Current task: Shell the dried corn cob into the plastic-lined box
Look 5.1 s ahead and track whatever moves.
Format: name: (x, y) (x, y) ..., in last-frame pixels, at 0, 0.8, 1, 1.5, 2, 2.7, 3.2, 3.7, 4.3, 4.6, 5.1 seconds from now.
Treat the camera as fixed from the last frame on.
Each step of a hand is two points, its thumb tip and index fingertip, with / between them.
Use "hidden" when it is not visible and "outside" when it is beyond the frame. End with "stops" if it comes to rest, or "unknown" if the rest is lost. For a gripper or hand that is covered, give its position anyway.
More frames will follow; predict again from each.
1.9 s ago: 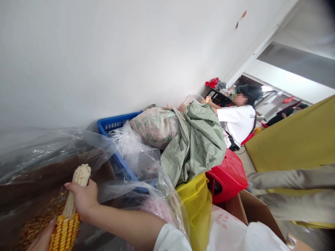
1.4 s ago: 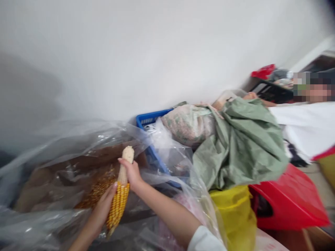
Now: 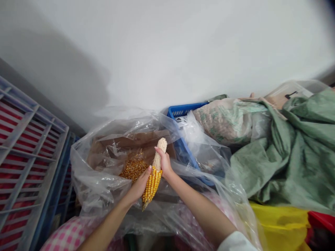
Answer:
left hand: (153, 166)/(158, 169) (157, 174)/(159, 171) (157, 175)/(159, 176) (155, 171)/(157, 176) (150, 164)/(154, 171) (152, 168)/(156, 173) (148, 166)/(152, 168) (153, 170)/(155, 177) (157, 173)/(155, 174) (154, 173)/(155, 177) (150, 164)/(156, 171)

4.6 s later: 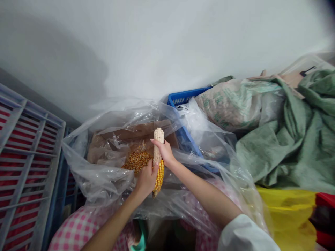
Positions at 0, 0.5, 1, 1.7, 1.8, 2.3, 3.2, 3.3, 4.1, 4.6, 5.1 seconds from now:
partly shelled dried corn cob: (158, 160) (158, 158) (158, 157) (162, 155) (161, 156) (162, 156) (153, 153) (156, 153) (160, 153) stops
left hand: (156, 163)/(157, 167) (152, 155)/(158, 161) (153, 155)/(160, 158) (157, 160)/(164, 158) (156, 160)/(162, 158) (157, 161)/(163, 158) (146, 153)/(154, 153) (149, 154)/(154, 152) (155, 160)/(156, 155) stops
right hand: (153, 140)/(154, 140) (157, 136)/(157, 137) (156, 138)/(157, 137) (163, 133)/(159, 138) (161, 134)/(158, 139) (164, 131)/(160, 136) (154, 135)/(154, 136) (156, 135)/(157, 137) (158, 136)/(159, 142) stops

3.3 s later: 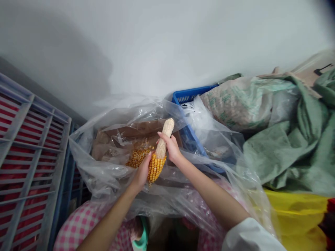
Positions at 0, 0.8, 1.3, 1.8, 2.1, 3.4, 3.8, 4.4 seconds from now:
partly shelled dried corn cob: (160, 151) (164, 151) (163, 153) (164, 153) (164, 153) (183, 152) (185, 151) (174, 149)
left hand: (153, 152)/(158, 150) (159, 158)/(160, 153) stops
right hand: (160, 132)/(161, 135) (162, 134)/(163, 140) (162, 135)/(163, 140) (161, 136)/(163, 141) (161, 136)/(162, 139) (182, 129)/(177, 131) (183, 127)/(183, 133) (174, 130)/(175, 139)

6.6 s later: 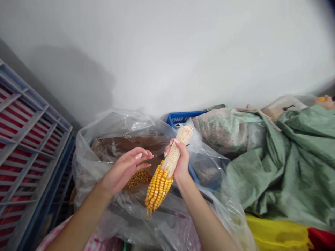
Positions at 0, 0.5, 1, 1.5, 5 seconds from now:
partly shelled dried corn cob: (167, 169) (169, 171) (170, 172) (168, 168) (158, 167)
left hand: (141, 154)/(145, 156) (151, 161)/(154, 156) (161, 171)/(162, 157) (162, 177)/(163, 159) unknown
right hand: (175, 141)/(172, 145) (180, 142)/(174, 146) (180, 143)/(174, 146) (172, 143)/(169, 147) (157, 142)/(158, 145)

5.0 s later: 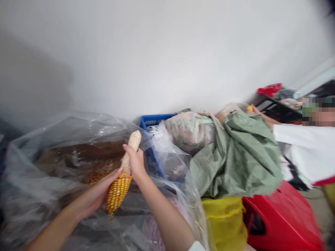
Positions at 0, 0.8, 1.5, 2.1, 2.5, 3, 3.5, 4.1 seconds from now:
partly shelled dried corn cob: (125, 173) (123, 171) (126, 172) (127, 171) (127, 170) (126, 168) (132, 159) (132, 157)
right hand: (124, 146)/(125, 150) (128, 145)/(128, 150) (132, 145)/(129, 149) (130, 145)/(128, 152) (134, 142)/(132, 148) (131, 143)/(129, 151) (137, 141)/(135, 148) (133, 143)/(132, 148)

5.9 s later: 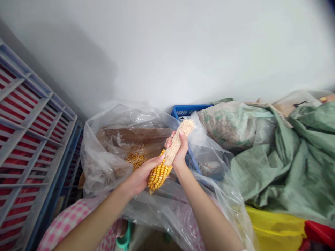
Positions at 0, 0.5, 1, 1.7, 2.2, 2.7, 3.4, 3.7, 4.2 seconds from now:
partly shelled dried corn cob: (170, 155) (168, 156) (167, 152) (168, 152) (170, 146) (173, 148) (170, 153) (170, 153) (166, 154)
left hand: (164, 158)/(169, 161) (163, 157)/(167, 162) (164, 154)/(167, 159) (164, 155)/(166, 151) (163, 156)/(164, 148) (163, 151)/(169, 151) (168, 157)/(169, 154) (169, 159)/(170, 155) (171, 160)/(168, 153)
right hand: (181, 133)/(174, 137) (177, 133)/(171, 137) (174, 131)/(169, 136) (178, 130)/(173, 137) (175, 131)/(169, 141) (184, 131)/(178, 129) (178, 129)/(173, 133) (176, 129)/(171, 135) (169, 130)/(166, 139)

